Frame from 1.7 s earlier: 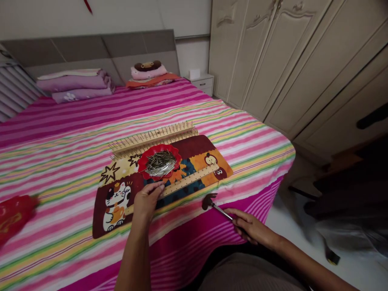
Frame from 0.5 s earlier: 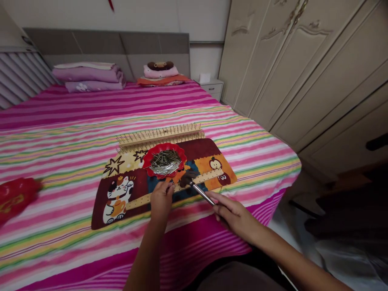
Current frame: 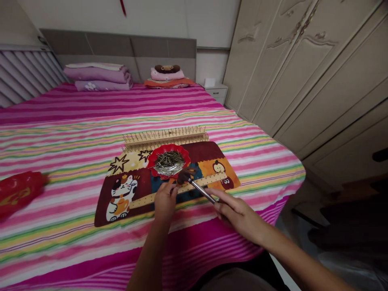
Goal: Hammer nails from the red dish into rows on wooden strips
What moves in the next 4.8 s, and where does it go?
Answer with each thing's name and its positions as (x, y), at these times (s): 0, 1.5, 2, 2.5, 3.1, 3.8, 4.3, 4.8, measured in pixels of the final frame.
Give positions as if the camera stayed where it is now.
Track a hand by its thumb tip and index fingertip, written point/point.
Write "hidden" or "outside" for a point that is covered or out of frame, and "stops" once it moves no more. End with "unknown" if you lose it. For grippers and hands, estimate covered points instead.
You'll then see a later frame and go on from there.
claw hammer: (205, 194) (226, 223) (225, 222) (226, 224) (215, 218) (211, 210) (225, 223) (225, 224)
metal nail: hidden (171, 168) (164, 180) (169, 186) (170, 188) (172, 189) hidden hidden
left hand: (177, 187)/(178, 189) (172, 168)/(172, 170) (168, 179)/(162, 179) (171, 185)/(168, 186) (171, 188)/(171, 189) (171, 189)/(172, 189) (170, 170)/(172, 169) (170, 165)/(171, 165)
right hand: (215, 206)/(204, 192) (236, 230)/(226, 219) (236, 230)/(226, 220) (235, 230)/(225, 220) (224, 226)/(214, 213) (222, 220)/(209, 206) (234, 229)/(224, 220) (235, 229)/(225, 220)

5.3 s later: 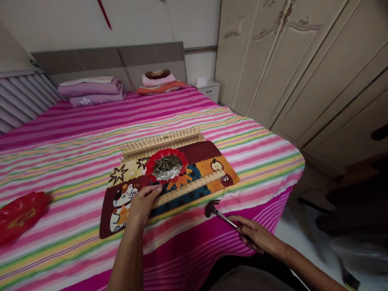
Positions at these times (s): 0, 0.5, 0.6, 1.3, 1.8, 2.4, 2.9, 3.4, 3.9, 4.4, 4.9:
claw hammer: (227, 221) (228, 221) (228, 221) (187, 199) (203, 210) (226, 221) (225, 220) (226, 221) (225, 221) (226, 221) (208, 214)
metal nail: (161, 187) (165, 192) (166, 192) (166, 196) (168, 196) hidden hidden hidden hidden hidden hidden
metal nail: hidden hidden hidden hidden hidden hidden (158, 182) (157, 193) (156, 194) (160, 195) (162, 196)
left hand: (163, 187)/(162, 186) (165, 192)/(163, 191) (166, 192)/(164, 191) (166, 195)/(167, 197) (167, 195)/(168, 197) (165, 177)/(164, 181) (158, 184)/(156, 183) (155, 196)/(153, 191) (156, 192)/(153, 191) (160, 193)/(157, 192) (162, 195)/(159, 190)
right hand: (237, 226)/(228, 217) (238, 226)/(229, 217) (238, 226)/(228, 217) (198, 209)/(186, 197) (215, 218)/(201, 206) (234, 226)/(225, 217) (234, 226)/(225, 217) (235, 227)/(226, 217) (234, 227)/(227, 217) (234, 226)/(226, 217) (218, 223)/(207, 211)

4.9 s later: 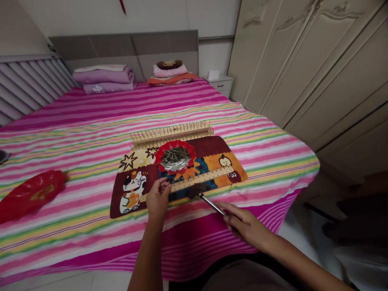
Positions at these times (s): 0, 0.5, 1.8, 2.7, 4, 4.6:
claw hammer: (214, 206) (182, 190) (230, 214) (230, 214) (197, 197) (229, 215)
metal nail: hidden hidden (172, 163) (161, 186) (165, 189) hidden
left hand: (170, 184)/(166, 179) (169, 186)/(163, 180) (173, 164)/(172, 164) (162, 185)/(161, 183) (164, 188)/(165, 189) (173, 168)/(173, 169)
right hand: (224, 216)/(213, 204) (195, 198)/(180, 186) (241, 221)/(231, 212) (241, 223)/(231, 211) (210, 209)/(196, 195) (238, 221)/(229, 211)

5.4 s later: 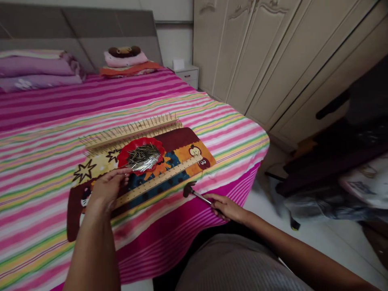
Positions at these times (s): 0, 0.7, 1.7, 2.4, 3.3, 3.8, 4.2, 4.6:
claw hammer: (204, 199) (204, 200) (202, 200) (134, 196) (203, 198) stops
metal nail: (131, 171) (111, 188) (124, 195) (126, 197) hidden hidden hidden hidden
metal nail: hidden hidden hidden hidden hidden (131, 165) (99, 187) (111, 201)
left hand: (125, 174)/(129, 169) (115, 189)/(113, 188) (126, 194)/(126, 194) (125, 195)/(128, 198) (135, 168)/(139, 169) (130, 166)/(131, 168) (103, 191)/(101, 185) (110, 199)/(107, 198)
right hand: (212, 204)/(203, 195) (211, 204)/(204, 195) (209, 205)/(203, 197) (146, 199)/(128, 195) (212, 203)/(205, 195) stops

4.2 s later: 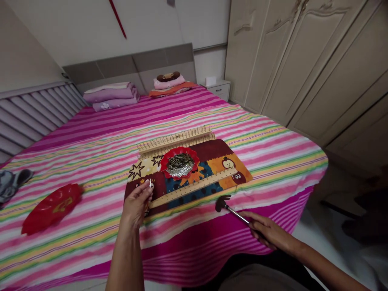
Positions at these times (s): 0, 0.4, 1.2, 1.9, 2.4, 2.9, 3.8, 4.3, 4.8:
claw hammer: (238, 216) (238, 216) (213, 216) (198, 206) (238, 215) stops
metal nail: (150, 184) (156, 198) (161, 199) (162, 200) hidden hidden hidden hidden hidden
metal nail: hidden hidden hidden hidden hidden hidden (144, 207) (142, 209) (154, 198)
left hand: (153, 189)/(150, 183) (156, 196)/(153, 195) (160, 198)/(159, 198) (160, 199)/(160, 199) (177, 172)/(178, 171) (181, 169)/(182, 171) (143, 206)/(142, 206) (143, 208)/(142, 210) (154, 197)/(152, 198)
right hand: (249, 222)/(239, 211) (249, 223)/(240, 212) (226, 224)/(214, 213) (212, 214)/(198, 203) (249, 222)/(239, 213) stops

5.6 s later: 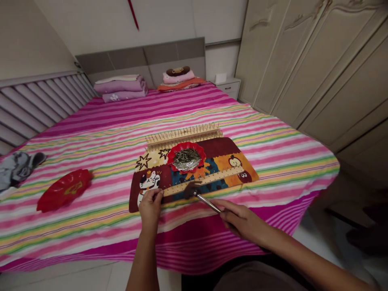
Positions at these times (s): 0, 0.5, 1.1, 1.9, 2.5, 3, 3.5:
claw hammer: (210, 204) (178, 190) (241, 212) stops
metal nail: hidden hidden hidden (177, 165) (166, 167) (153, 193) (155, 192)
left hand: (162, 191)/(162, 191) (162, 191)/(163, 192) (175, 169)/(177, 168) (178, 164)/(176, 165) (166, 167)/(162, 165) (153, 191)/(150, 191) (155, 190)/(154, 190)
right hand: (222, 214)/(210, 202) (190, 197)/(176, 189) (253, 219)/(242, 210) stops

